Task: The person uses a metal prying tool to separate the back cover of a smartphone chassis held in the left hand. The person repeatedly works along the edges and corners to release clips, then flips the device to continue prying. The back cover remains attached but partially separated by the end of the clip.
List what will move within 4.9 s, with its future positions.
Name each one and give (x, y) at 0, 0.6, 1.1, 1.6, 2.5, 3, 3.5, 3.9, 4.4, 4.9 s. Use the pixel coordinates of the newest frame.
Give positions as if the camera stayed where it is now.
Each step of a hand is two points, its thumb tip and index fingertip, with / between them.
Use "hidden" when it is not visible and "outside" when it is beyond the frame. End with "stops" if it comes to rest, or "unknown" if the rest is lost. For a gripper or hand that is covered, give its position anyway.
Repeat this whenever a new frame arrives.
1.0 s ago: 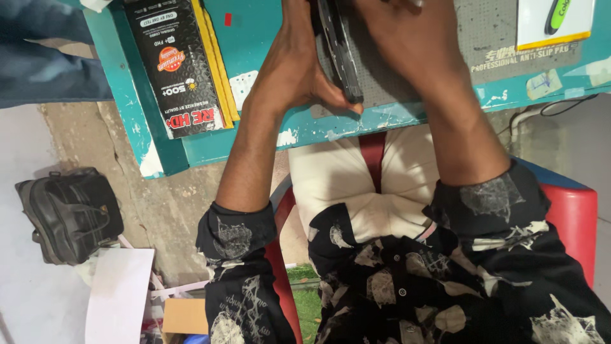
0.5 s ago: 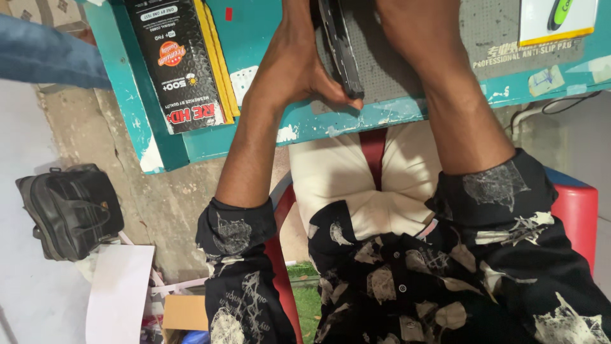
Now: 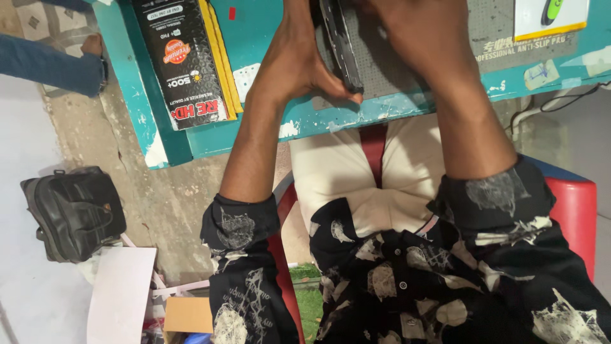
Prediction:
smartphone chassis: (339, 36) (339, 36) (323, 38) (322, 54) (328, 121) (341, 126) (341, 116) (341, 117) (317, 111) (319, 102)
metal tweezers: hidden (481, 85) (408, 43) stops
black and green toothbrush: (553, 10) (553, 10) hidden hidden (499, 16) (507, 6) (486, 93) (490, 69) (470, 122) (469, 107)
left hand: (357, 98)/outside (357, 95)/outside (343, 144)/outside (350, 139)/outside (355, 221)/(296, 84) (349, 237)/(310, 109) (352, 234)/(310, 102) (360, 218)/(312, 89) (361, 204)/(275, 77) (367, 201)/(284, 75)
right hand: (387, 13)/(374, 7) (432, 63)/(432, 33) unknown

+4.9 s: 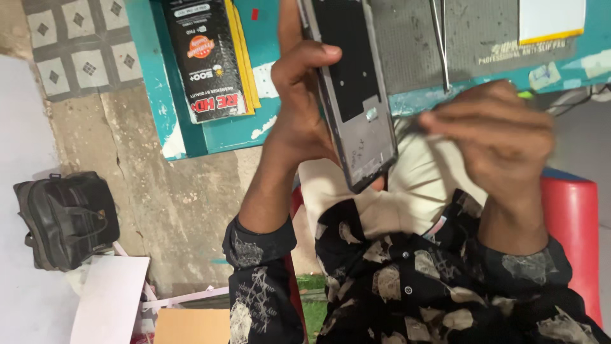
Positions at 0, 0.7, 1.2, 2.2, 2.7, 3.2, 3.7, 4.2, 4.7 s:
smartphone chassis: (348, 81) (381, 122) (382, 125) (376, 105) (358, 82) (345, 76) (334, 84) (327, 85) (318, 70)
metal tweezers: (440, 38) (440, 38) (440, 38) (440, 38) (428, 4) outside hidden hidden hidden
black and green toothbrush: (465, 110) outside outside (504, 4) (500, 66) (520, 21) (486, 99) (474, 147) (466, 120)
left hand: (386, 183)/(324, 50) (366, 229)/(369, 99) (369, 228)/(376, 110) (382, 210)/(356, 74) (373, 199)/(336, 52) (389, 169)/(320, 56) (391, 175)/(315, 70) (385, 171)/(310, 67) (371, 90)/(310, 70)
right hand: (440, 117)/(433, 123) (490, 22)/(476, 11) (489, 25)/(470, 10) (484, 24)/(469, 5) (455, 39)/(459, 29) (482, 38)/outside (428, 117)/(433, 83) (434, 150)/(418, 140) (448, 144)/(443, 104)

